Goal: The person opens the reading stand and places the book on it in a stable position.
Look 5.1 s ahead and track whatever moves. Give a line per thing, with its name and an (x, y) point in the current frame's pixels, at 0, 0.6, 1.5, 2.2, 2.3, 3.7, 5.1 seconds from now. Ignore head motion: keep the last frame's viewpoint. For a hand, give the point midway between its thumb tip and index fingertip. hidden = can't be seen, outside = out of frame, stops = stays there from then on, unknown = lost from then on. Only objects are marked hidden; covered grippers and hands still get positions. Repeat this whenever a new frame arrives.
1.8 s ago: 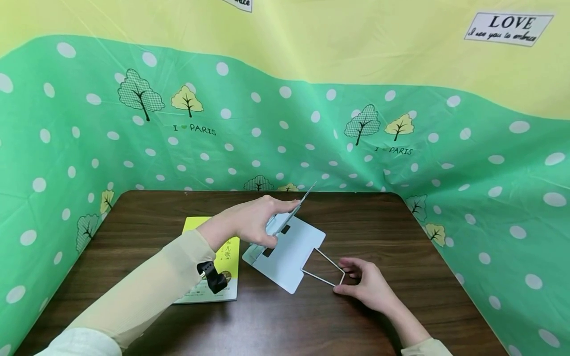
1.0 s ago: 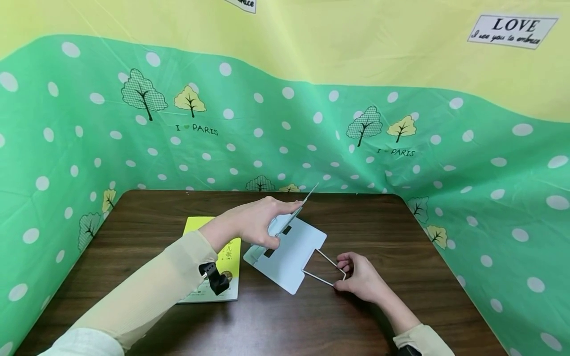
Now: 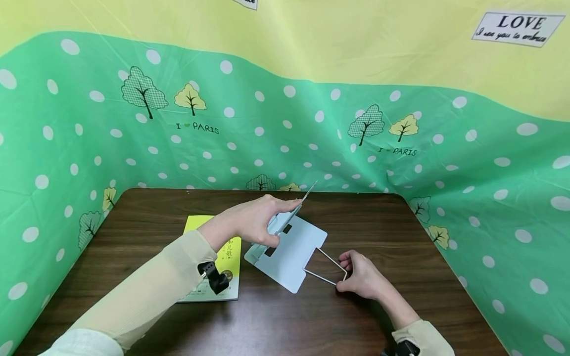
right hand: (349, 276) (349, 275) (348, 262) (343, 254) (343, 254) (325, 255) (314, 249)

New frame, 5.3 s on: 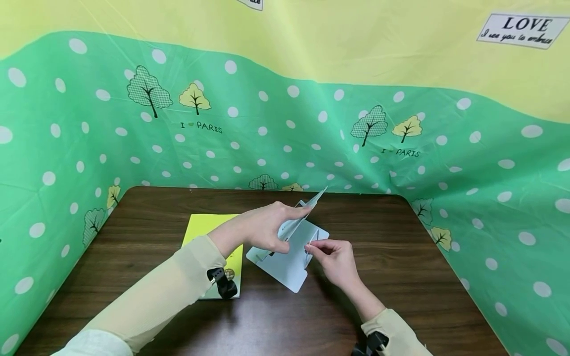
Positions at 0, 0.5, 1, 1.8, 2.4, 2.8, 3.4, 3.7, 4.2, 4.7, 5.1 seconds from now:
left hand: (310, 226) (313, 231) (319, 240) (324, 246) (326, 250) (327, 252) (321, 250) (314, 239) (311, 218) (314, 206) (326, 204)
right hand: (315, 248) (314, 248) (313, 248) (316, 250) (318, 249) (318, 250) (322, 249) (326, 249) (333, 254) (323, 268) (312, 275)

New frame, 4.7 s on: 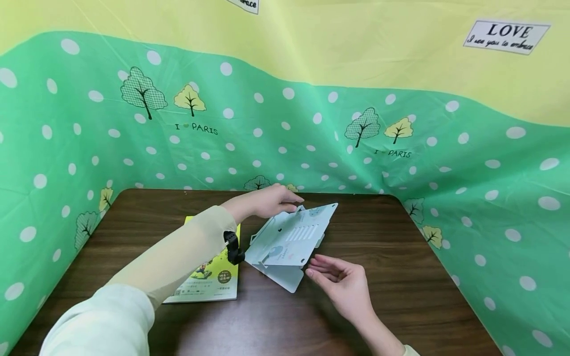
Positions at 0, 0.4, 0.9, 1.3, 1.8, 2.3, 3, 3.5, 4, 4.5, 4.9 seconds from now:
left hand: (310, 206) (321, 204) (334, 209) (334, 208) (326, 207) (319, 204) (311, 202) (302, 203) (296, 204) (291, 206) (288, 207)
right hand: (319, 267) (309, 274) (308, 270) (308, 271) (318, 273) (329, 272) (335, 267) (339, 263) (345, 256) (348, 251) (349, 247)

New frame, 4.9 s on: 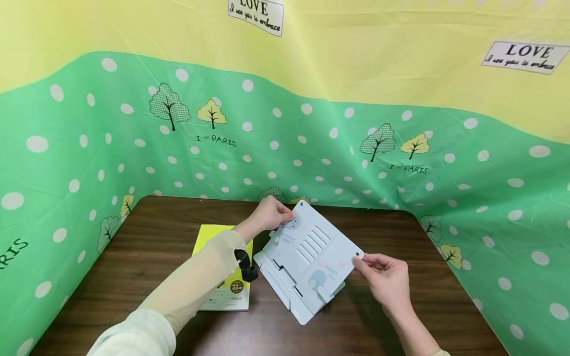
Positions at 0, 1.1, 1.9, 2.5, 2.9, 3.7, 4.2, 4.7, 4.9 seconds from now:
left hand: (302, 218) (295, 222) (291, 224) (289, 226) (288, 227) (286, 230) stops
right hand: (364, 261) (363, 254) (364, 247) (362, 241) (361, 239) (359, 235) (359, 232) stops

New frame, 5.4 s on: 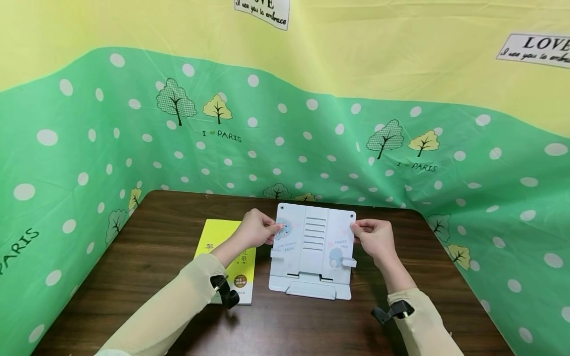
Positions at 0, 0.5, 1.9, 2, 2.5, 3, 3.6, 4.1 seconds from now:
left hand: (289, 231) (289, 231) (246, 238) (242, 239) (221, 245) (204, 247) (201, 254) (201, 257)
right hand: (362, 226) (362, 226) (325, 246) (318, 249) (280, 266) (264, 276) (261, 275) (259, 278)

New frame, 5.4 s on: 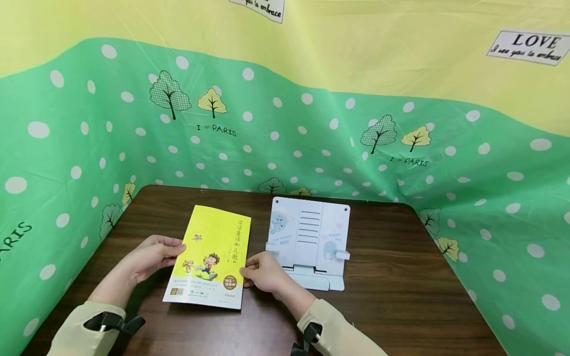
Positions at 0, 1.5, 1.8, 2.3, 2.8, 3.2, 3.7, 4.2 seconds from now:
yellow children's book: (212, 255) (209, 255) (210, 254) (211, 247) (219, 235) (228, 220) (243, 203) (259, 193)
left hand: (195, 250) (192, 251) (192, 249) (192, 244) (196, 232) (204, 217) (218, 202) (235, 193)
right hand: (247, 271) (246, 268) (246, 267) (250, 260) (258, 248) (268, 233) (284, 217) (299, 208)

